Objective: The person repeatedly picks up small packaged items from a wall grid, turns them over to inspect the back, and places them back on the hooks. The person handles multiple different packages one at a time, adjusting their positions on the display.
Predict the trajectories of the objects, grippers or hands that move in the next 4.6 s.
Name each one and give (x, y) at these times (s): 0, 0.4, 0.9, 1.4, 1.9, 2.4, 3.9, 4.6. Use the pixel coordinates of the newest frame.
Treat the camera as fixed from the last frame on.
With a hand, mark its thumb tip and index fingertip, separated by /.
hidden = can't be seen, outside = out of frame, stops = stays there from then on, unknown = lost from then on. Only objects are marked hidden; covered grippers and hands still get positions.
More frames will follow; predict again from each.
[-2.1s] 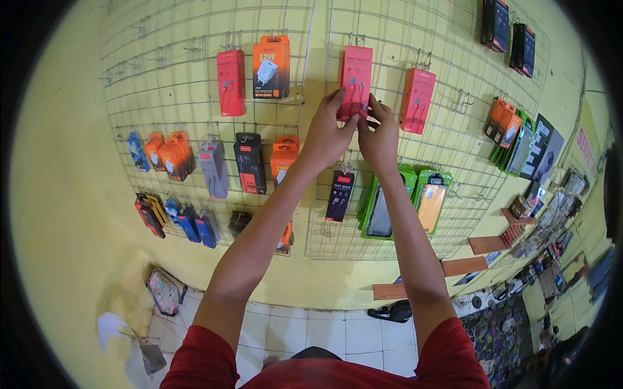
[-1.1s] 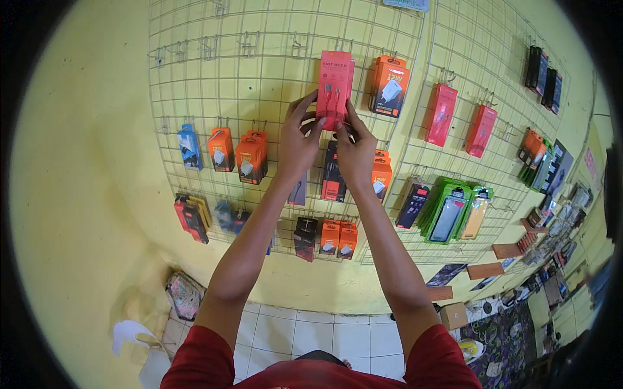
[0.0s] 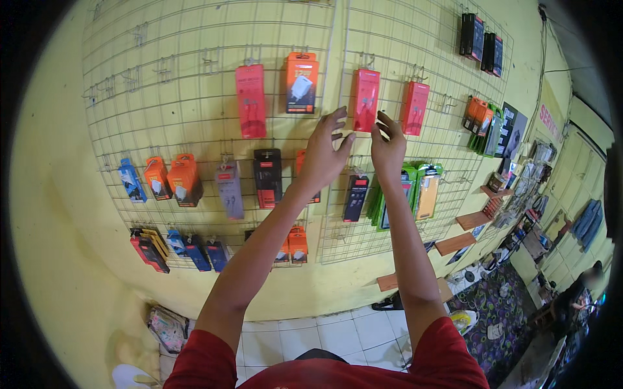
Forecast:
pink cable box: (366, 100) (362, 99) (360, 79) (213, 85) (203, 96) (211, 99) stops
pink cable box: (415, 108) (415, 108) (415, 108) (415, 108) (415, 108) (415, 108) (412, 106) (395, 88)
left hand: (352, 135)/(344, 110) (356, 128)/(349, 105) (348, 122)/(339, 89) (218, 132)/(204, 97) (208, 132)/(199, 104) (216, 131)/(208, 106) (402, 129)/(396, 108) (372, 116)/(360, 84)
right hand: (373, 126)/(379, 114) (364, 128)/(369, 112) (361, 122)/(369, 98) (234, 127)/(245, 97) (223, 129)/(231, 106) (230, 127)/(238, 108) (406, 126)/(412, 114) (382, 126)/(392, 92)

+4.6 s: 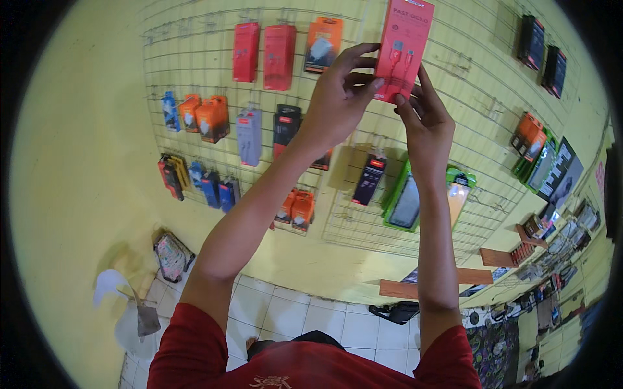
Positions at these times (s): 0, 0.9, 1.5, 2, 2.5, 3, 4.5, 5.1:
pink cable box: (403, 51) (232, 55) (239, 56) (243, 52) stops
orange 12W charger box: (534, 142) (534, 142) (534, 142) (534, 142) (534, 142) (534, 142) (539, 141) (486, 166)
left hand: (382, 82)/(374, 47) (233, 79)/(235, 60) (242, 79)/(243, 61) (245, 71)/(247, 54) (240, 93)/(236, 75) (316, 228)/(324, 205) (524, 153)/(529, 134) (467, 189)/(456, 157)
right hand: (396, 97)/(415, 64) (243, 87)/(257, 62) (252, 85)/(268, 63) (257, 78)/(271, 60) (261, 113)/(276, 94) (372, 255)/(387, 238) (529, 155)/(536, 143) (468, 192)/(476, 158)

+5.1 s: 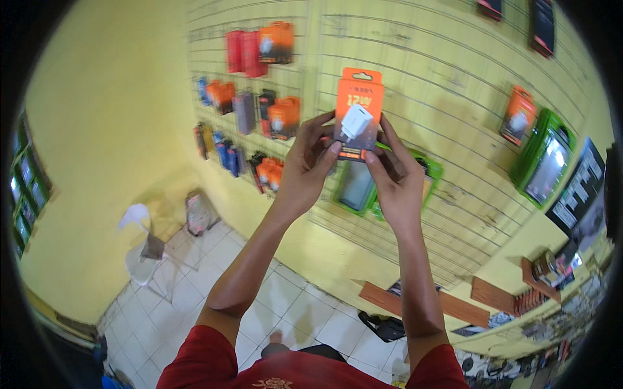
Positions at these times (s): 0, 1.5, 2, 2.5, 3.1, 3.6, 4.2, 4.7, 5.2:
orange 12W charger box: (357, 115) (210, 45) (219, 45) stops
orange 12W charger box: (518, 117) (518, 117) (518, 117) (518, 117) (518, 117) (518, 117) (518, 117) (518, 110) (496, 121)
left hand: (343, 144)/(334, 112) (215, 56)/(217, 46) (228, 55)/(232, 46) (218, 65)/(222, 57) (276, 147)/(295, 135) (403, 165)/(420, 155) (496, 137)/(491, 109) (504, 119)/(506, 88) (478, 139)/(477, 92)
right hand: (369, 157)/(384, 119) (226, 55)/(231, 41) (236, 55)/(243, 42) (229, 77)/(238, 66) (312, 198)/(351, 187) (489, 263)/(506, 248) (517, 143)/(531, 133) (514, 128)/(530, 110) (486, 153)/(511, 121)

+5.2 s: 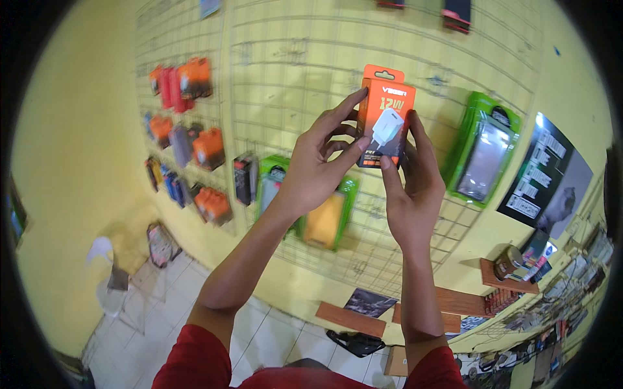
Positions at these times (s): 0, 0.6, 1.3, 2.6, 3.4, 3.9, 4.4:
orange 12W charger box: (385, 119) (138, 165) (136, 112) (156, 82) stops
left hand: (368, 144)/(362, 92) (138, 181)/(134, 154) (136, 121)/(137, 106) (163, 96)/(165, 81) (163, 148)/(178, 131) (252, 239)/(283, 206) (418, 54)/(416, 33)
right hand: (382, 158)/(413, 114) (158, 185)/(159, 153) (147, 121)/(150, 105) (167, 95)/(174, 85) (176, 179)/(191, 166) (270, 308)/(303, 296) (478, 84)/(492, 76)

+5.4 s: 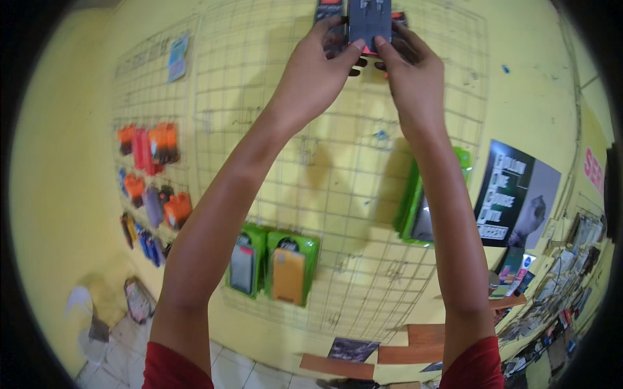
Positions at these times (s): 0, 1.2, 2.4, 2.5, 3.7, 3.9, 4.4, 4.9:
black cable box: (370, 19) (111, 226) (118, 186) (119, 187) (118, 181) stops
left hand: (364, 44)/(349, 24) (110, 248)/(109, 232) (118, 204)/(123, 196) (119, 204)/(124, 197) (117, 217)/(122, 210) (121, 238)/(127, 231) (158, 297)/(167, 290) (242, 180)/(266, 165)
right hand: (377, 38)/(389, 26) (117, 248)/(120, 230) (119, 203)/(124, 193) (119, 204)/(124, 193) (122, 229)/(126, 220) (131, 256)/(137, 248) (168, 321)/(181, 320) (322, 186)/(348, 172)

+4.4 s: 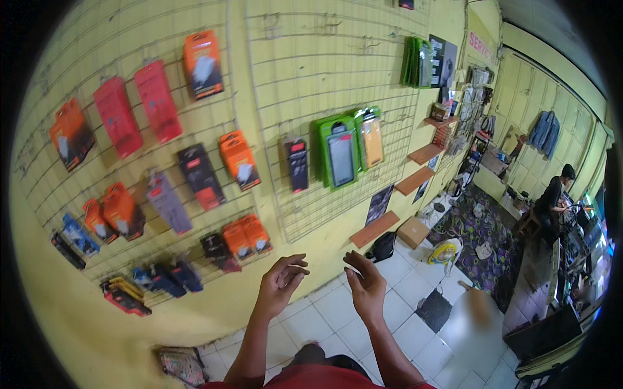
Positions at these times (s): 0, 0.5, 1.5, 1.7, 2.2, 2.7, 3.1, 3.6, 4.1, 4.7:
black cable box: (406, 4) (406, 4) outside (419, 18) (349, 271) (232, 372) (117, 340) (66, 280) (62, 263) (66, 258)
left hand: (303, 277)/(302, 257) (394, 62)/(390, 53) (414, 1)/outside (416, 45)/(396, 26) (363, 294)/(341, 289) (264, 377)/(237, 373) (150, 361)/(126, 351) (91, 301)/(79, 288) (87, 283)/(80, 268) (91, 281)/(81, 265)
right hand: (348, 271)/(353, 253) (421, 62)/(418, 54) outside (413, 41)/(401, 32) (366, 281)/(346, 270) (267, 361)/(246, 354) (154, 349)/(140, 337) (93, 296)/(87, 280) (89, 281)/(86, 265) (100, 276)/(99, 265)

